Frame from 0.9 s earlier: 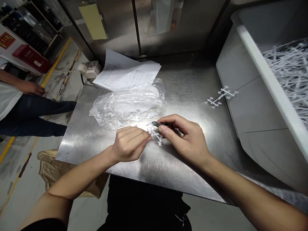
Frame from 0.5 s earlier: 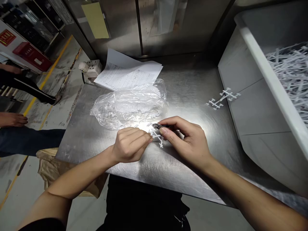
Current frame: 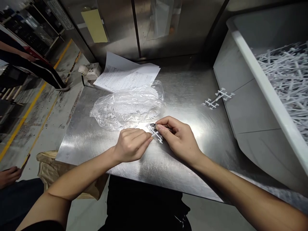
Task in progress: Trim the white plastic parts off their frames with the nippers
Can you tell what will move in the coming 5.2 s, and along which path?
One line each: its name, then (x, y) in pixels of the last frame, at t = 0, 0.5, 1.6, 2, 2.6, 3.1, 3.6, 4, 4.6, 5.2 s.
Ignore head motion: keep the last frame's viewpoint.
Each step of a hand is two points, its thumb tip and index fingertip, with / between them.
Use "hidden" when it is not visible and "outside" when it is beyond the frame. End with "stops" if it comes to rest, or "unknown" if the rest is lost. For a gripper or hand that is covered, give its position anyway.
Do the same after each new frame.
small black metal nippers: (156, 126) (157, 128) (155, 126) (161, 120) (158, 126) (158, 125) (159, 124) (157, 129) (156, 130) (156, 126)
white plastic branched frame: (155, 133) (155, 132) (155, 133) (147, 125) stops
left hand: (151, 138)/(152, 139) (150, 136)/(151, 137) (152, 135)/(150, 137) (141, 127)/(142, 129) (143, 128)/(143, 132) (142, 129)/(144, 133) (142, 127)/(144, 130) (142, 127)/(143, 133) (143, 127)/(144, 132) (145, 126)/(143, 132)
right hand: (156, 126)/(155, 128) (159, 128)/(157, 128) (155, 123)/(155, 128) (163, 120)/(161, 120) (158, 126)/(155, 125) (158, 125)/(155, 124) (159, 125)/(157, 123) (157, 130)/(154, 128) (157, 130)/(153, 128) (157, 124)/(156, 126)

